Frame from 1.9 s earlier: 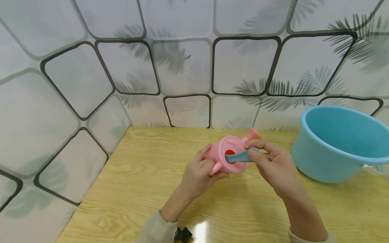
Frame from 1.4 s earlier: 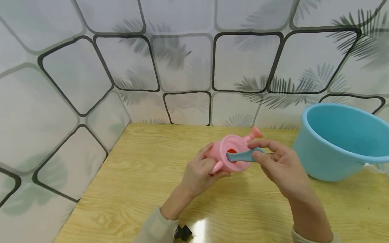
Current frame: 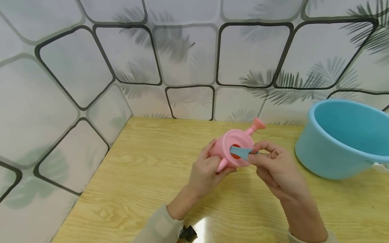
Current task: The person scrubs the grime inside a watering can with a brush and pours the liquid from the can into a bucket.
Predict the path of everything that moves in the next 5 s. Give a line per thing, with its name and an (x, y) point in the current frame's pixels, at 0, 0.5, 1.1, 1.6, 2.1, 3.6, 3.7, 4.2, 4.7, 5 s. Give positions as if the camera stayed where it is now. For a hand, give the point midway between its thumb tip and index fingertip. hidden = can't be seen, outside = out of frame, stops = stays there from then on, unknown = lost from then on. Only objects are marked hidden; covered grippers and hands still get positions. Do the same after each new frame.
right hand: (249, 155) (247, 154) (248, 154) (247, 149) (248, 151) (244, 148) (243, 149) (248, 149) (250, 145) (246, 147)

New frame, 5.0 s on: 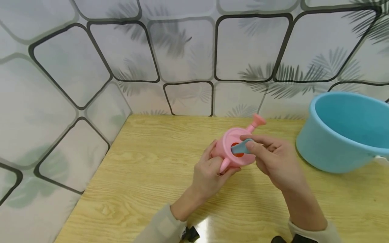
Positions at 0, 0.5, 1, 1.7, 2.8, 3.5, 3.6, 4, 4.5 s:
small blue brush: (242, 147) (245, 146) (247, 145) (239, 148) (245, 147) (249, 145) (244, 147) (246, 148) (246, 155)
right hand: (245, 143) (250, 140) (252, 137) (241, 142) (250, 140) (253, 138) (249, 139) (249, 141) (240, 158)

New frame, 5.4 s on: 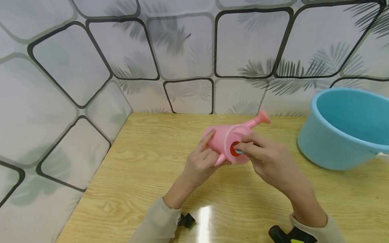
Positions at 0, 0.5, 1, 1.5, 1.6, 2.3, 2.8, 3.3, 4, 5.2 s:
pink watering can: (228, 140) (226, 139) (227, 141) (228, 142) (229, 143) (232, 143) (232, 144) (232, 146) (233, 146) (229, 141)
small blue brush: (239, 152) (239, 153) (245, 156) (245, 159) (243, 159) (245, 163) (248, 161) (250, 161) (248, 157) (247, 155)
right hand: (238, 149) (237, 151) (242, 156) (242, 160) (241, 161) (243, 164) (247, 163) (250, 162) (246, 160) (249, 156)

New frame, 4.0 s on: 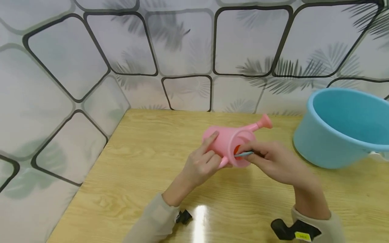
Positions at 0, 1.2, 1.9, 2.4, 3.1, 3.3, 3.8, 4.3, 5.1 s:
pink watering can: (230, 143) (226, 138) (223, 136) (221, 133) (223, 134) (221, 132) (220, 131) (223, 133) (225, 133)
small blue brush: (244, 154) (243, 151) (239, 145) (240, 145) (237, 147) (243, 143) (236, 142) stops
left hand: (222, 163) (218, 156) (216, 155) (214, 155) (216, 154) (214, 152) (213, 153) (217, 155) (221, 156)
right hand: (241, 157) (245, 152) (244, 148) (247, 149) (251, 154) (256, 152) (250, 152) stops

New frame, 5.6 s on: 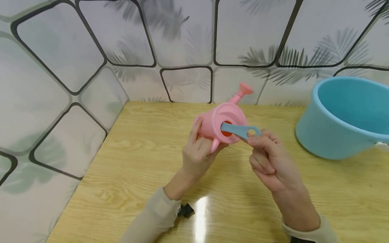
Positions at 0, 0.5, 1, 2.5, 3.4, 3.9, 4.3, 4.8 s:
pink watering can: (222, 123) (224, 125) (226, 128) (234, 141) (233, 133) (234, 135) stops
small blue brush: (240, 131) (238, 135) (241, 139) (247, 148) (245, 138) (248, 141) (248, 141) (252, 140)
left hand: (220, 148) (221, 148) (221, 151) (230, 165) (229, 158) (231, 161) stops
right hand: (255, 144) (244, 129) (244, 139) (251, 153) (249, 141) (250, 144) (249, 143) (253, 142)

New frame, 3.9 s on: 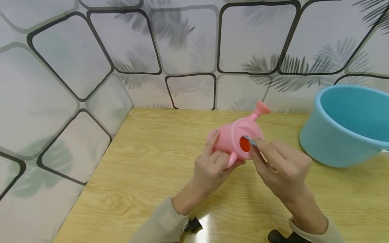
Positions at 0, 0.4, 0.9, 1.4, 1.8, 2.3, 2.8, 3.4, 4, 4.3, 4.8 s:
small blue brush: (251, 141) (251, 142) (254, 141) (253, 146) (254, 149) stops
right hand: (253, 144) (251, 143) (256, 143) (258, 153) (256, 155) stops

